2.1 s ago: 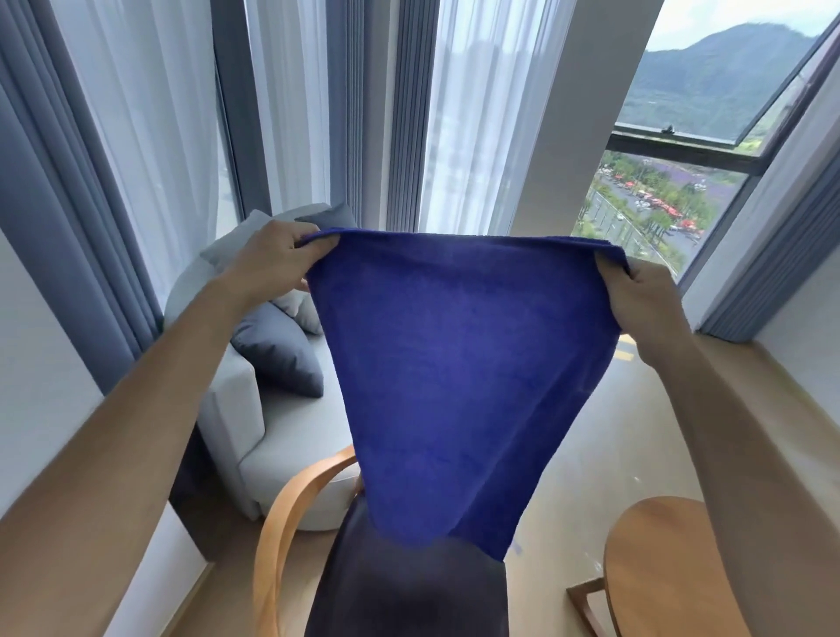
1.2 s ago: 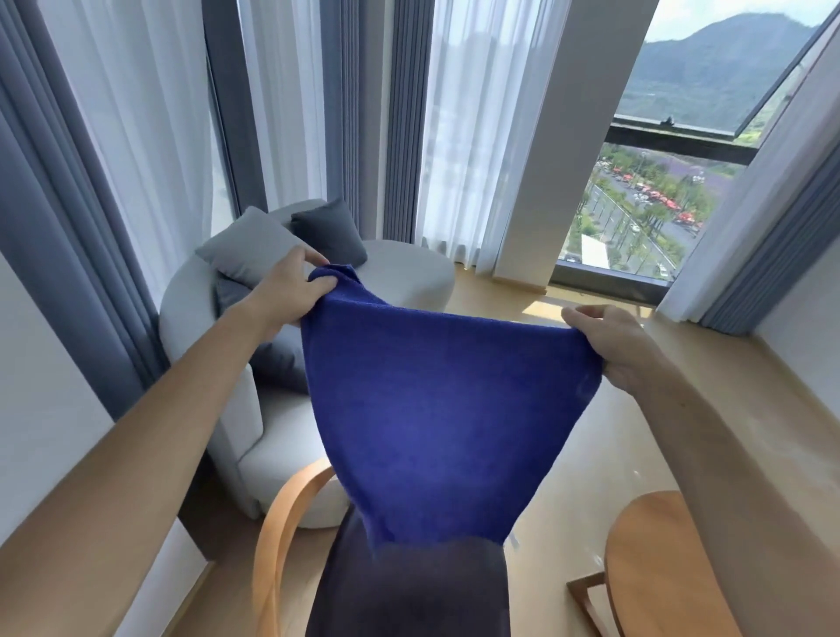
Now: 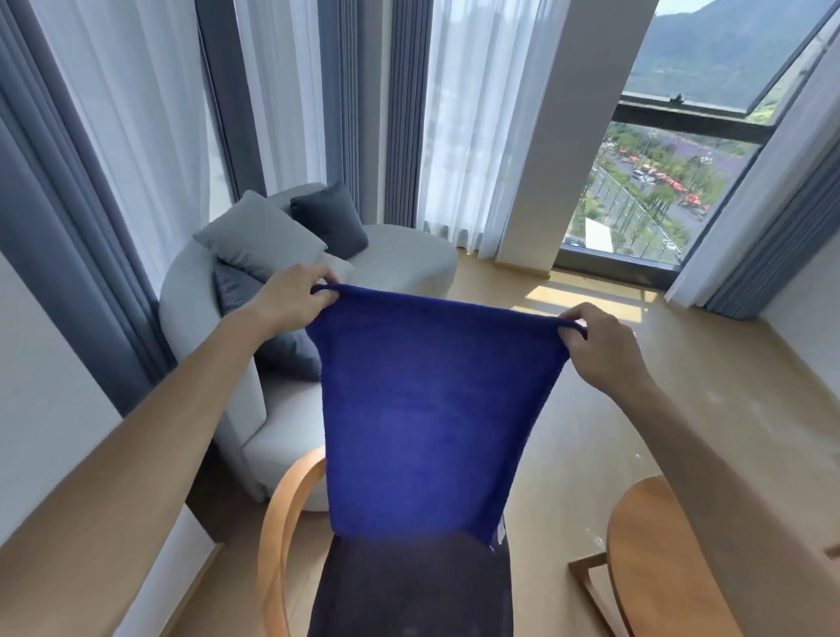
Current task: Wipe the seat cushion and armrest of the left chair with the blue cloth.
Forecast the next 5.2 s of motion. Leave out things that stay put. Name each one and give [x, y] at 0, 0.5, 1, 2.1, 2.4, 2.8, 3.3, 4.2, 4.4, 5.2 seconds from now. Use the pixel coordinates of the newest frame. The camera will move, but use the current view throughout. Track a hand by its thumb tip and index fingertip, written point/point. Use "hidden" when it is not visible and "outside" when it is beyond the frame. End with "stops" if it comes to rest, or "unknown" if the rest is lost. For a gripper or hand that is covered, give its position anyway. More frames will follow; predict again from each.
blue cloth: [427, 407] [434, 396] [436, 392] [428, 392] [431, 405] [434, 400] [439, 412] [446, 440] [447, 469] [456, 422]
left hand: [334, 289]/[337, 289] [331, 312]/[351, 298] [338, 326]/[357, 297] [320, 298]/[323, 295] [299, 303]/[320, 298] [318, 289]/[323, 296] [308, 305]/[323, 301] [400, 351]/[397, 360] [452, 368]/[446, 377] [398, 374]/[414, 369]
right hand: [566, 322]/[558, 316] [571, 342]/[560, 330] [572, 364]/[559, 339] [566, 344]/[564, 343] [575, 372]/[555, 351] [571, 361]/[563, 338] [589, 362]/[576, 349] [506, 352]/[505, 364] [463, 356]/[460, 370] [484, 360]/[467, 354]

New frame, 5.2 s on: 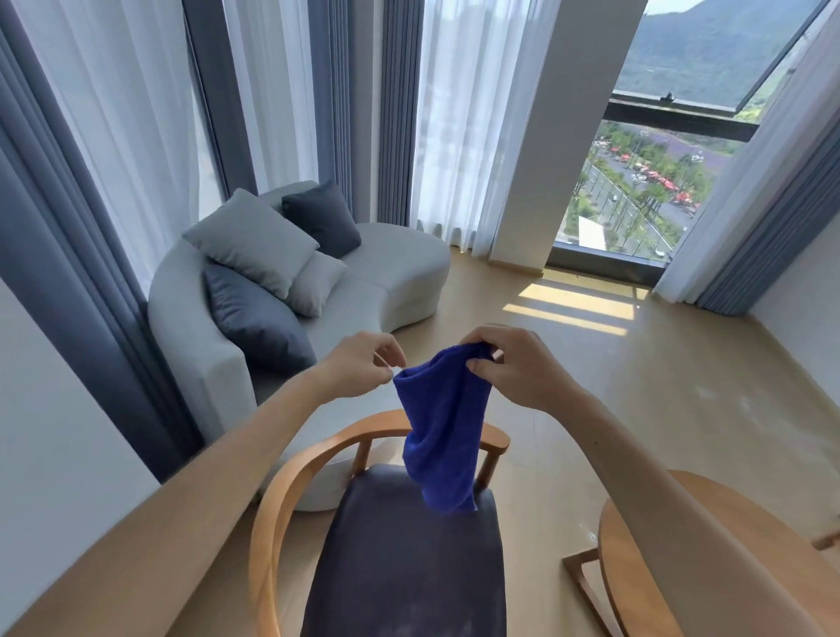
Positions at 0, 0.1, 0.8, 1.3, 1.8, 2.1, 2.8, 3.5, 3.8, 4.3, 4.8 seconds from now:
blue cloth: [444, 420] [450, 425] [462, 409] [441, 402] [444, 400] [433, 412] [434, 406] [437, 393] [435, 390] [439, 384] [446, 377]
left hand: [386, 372]/[402, 367] [396, 390]/[410, 382] [406, 385]/[403, 389] [386, 339]/[387, 338] [396, 339]/[389, 329] [396, 332]/[396, 320] [404, 368]/[414, 305] [395, 345]/[411, 315] [398, 325]/[396, 317] [389, 326]/[393, 320] [396, 348]/[406, 334]
right hand: [471, 358]/[454, 351] [476, 354]/[457, 350] [521, 349]/[501, 345] [525, 335]/[506, 331] [510, 333]/[499, 327] [502, 363]/[501, 329] [501, 367]/[504, 319] [500, 344]/[490, 326] [479, 356]/[486, 326] [498, 335]/[492, 327] [501, 353]/[485, 340]

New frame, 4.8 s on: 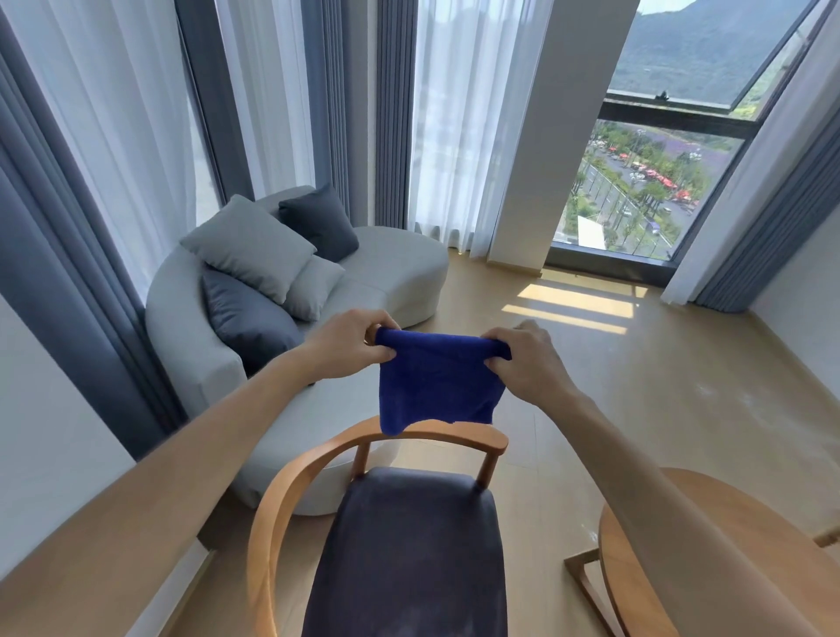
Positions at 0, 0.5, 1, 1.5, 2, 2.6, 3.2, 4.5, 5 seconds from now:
blue cloth: [440, 378] [435, 386] [433, 421] [456, 373] [465, 352] [466, 354] [465, 382] [439, 498] [408, 536]
left hand: [389, 350]/[399, 336] [380, 347]/[384, 342] [424, 372]/[433, 372] [424, 413]/[427, 393] [421, 385]/[412, 381] [432, 418]/[415, 370] [450, 416]/[446, 360] [369, 467]/[363, 453] [345, 452]/[348, 422]
right hand: [494, 353]/[478, 340] [486, 348]/[482, 343] [441, 362]/[436, 368] [471, 346]/[479, 328] [493, 328]/[504, 305] [498, 324]/[503, 298] [484, 344]/[481, 314] [446, 510]/[442, 485] [408, 587]/[408, 542]

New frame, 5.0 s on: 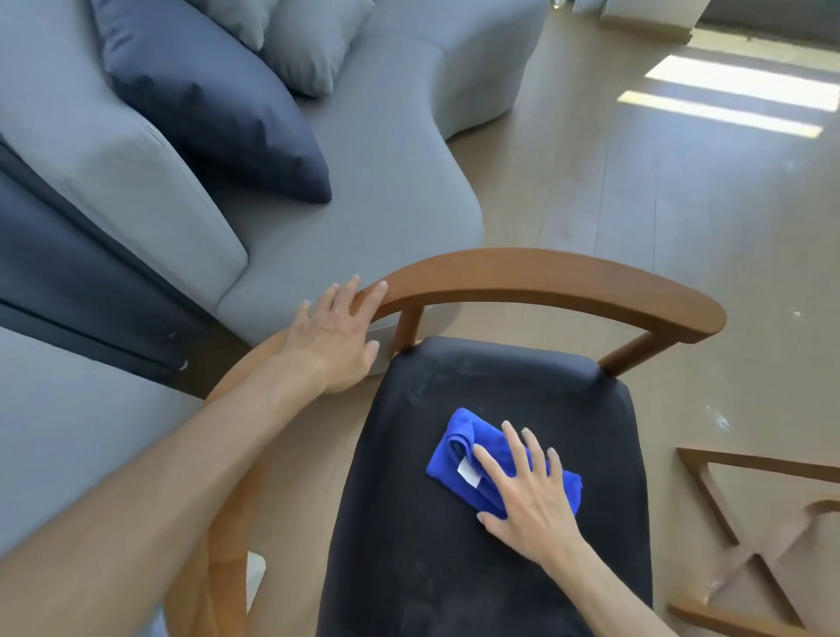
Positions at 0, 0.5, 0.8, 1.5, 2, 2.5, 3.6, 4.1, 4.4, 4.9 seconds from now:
blue cloth: [488, 462] [487, 418] [481, 366] [501, 405] [514, 439] [447, 602] [338, 598] outside outside outside
left hand: [375, 331]/[378, 273] [390, 322]/[407, 263] [392, 324]/[407, 265] [382, 321]/[406, 263] [383, 323]/[407, 264] [358, 363]/[370, 299] [360, 379]/[369, 312] [360, 373]/[362, 307] [371, 373]/[370, 309] [365, 377]/[371, 310]
right hand: [491, 546]/[489, 471] [497, 426]/[482, 400] [474, 375]/[489, 344] [513, 424]/[495, 394] [506, 468]/[511, 423] [469, 605]/[438, 599] outside/[321, 619] outside outside outside

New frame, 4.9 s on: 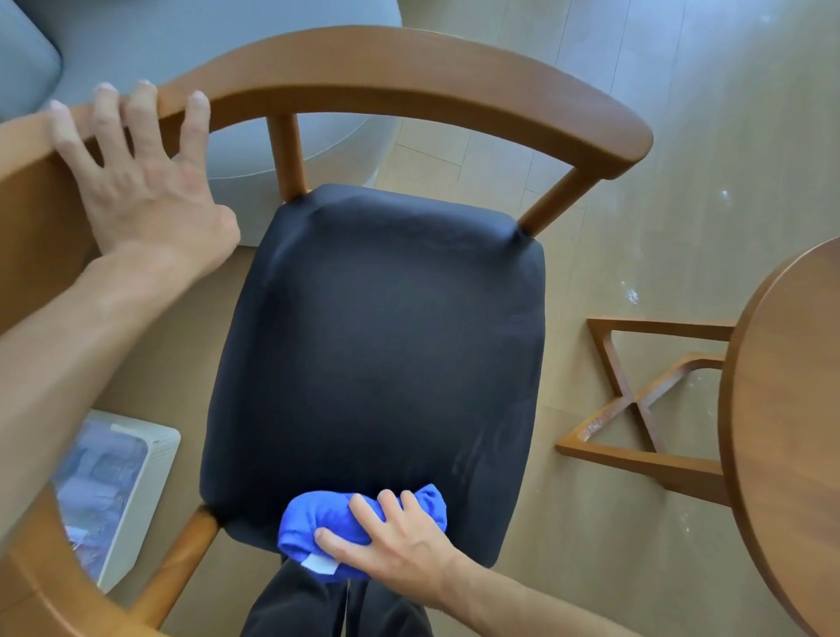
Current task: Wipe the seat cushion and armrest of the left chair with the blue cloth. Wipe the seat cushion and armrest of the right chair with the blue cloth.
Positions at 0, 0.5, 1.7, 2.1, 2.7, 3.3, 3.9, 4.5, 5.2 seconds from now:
blue cloth: [352, 528] [528, 367] [504, 260] [235, 414] [538, 433] [567, 520] hidden hidden hidden
left hand: [207, 209]/[191, 99] [216, 203]/[195, 95] [231, 208]/[195, 97] [225, 220]/[196, 113] [197, 223]/[175, 134] [401, 354]/[380, 337] unknown
right hand: [378, 548]/[338, 540] [552, 388]/[530, 344] [504, 272]/[534, 240] [254, 469]/[231, 422] [540, 451]/[544, 417] [572, 562]/[588, 484] unknown

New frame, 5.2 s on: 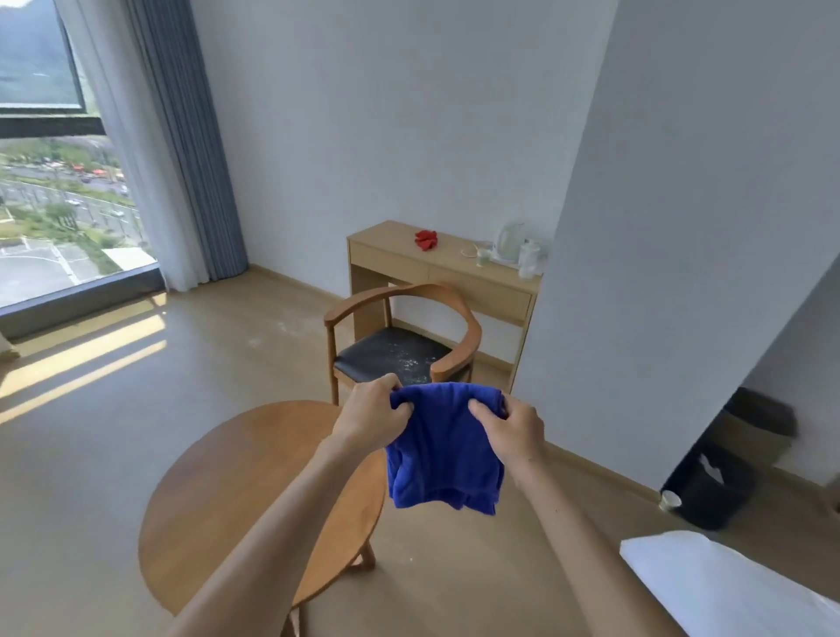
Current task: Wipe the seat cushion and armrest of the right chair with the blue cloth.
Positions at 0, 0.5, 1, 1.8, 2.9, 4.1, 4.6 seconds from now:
blue cloth: [445, 447] [463, 360] [488, 285] [459, 286] [405, 309] [380, 341] [377, 342]
left hand: [405, 398]/[403, 400] [456, 329]/[472, 325] [482, 306]/[475, 285] [447, 284]/[437, 286] [398, 311]/[395, 308] [326, 310]/[326, 317] [326, 310]/[327, 318]
right hand: [472, 396]/[478, 415] [466, 329]/[474, 328] [499, 269]/[500, 260] [477, 281]/[467, 272] [420, 314]/[400, 303] [389, 344]/[376, 341] [388, 348]/[378, 341]

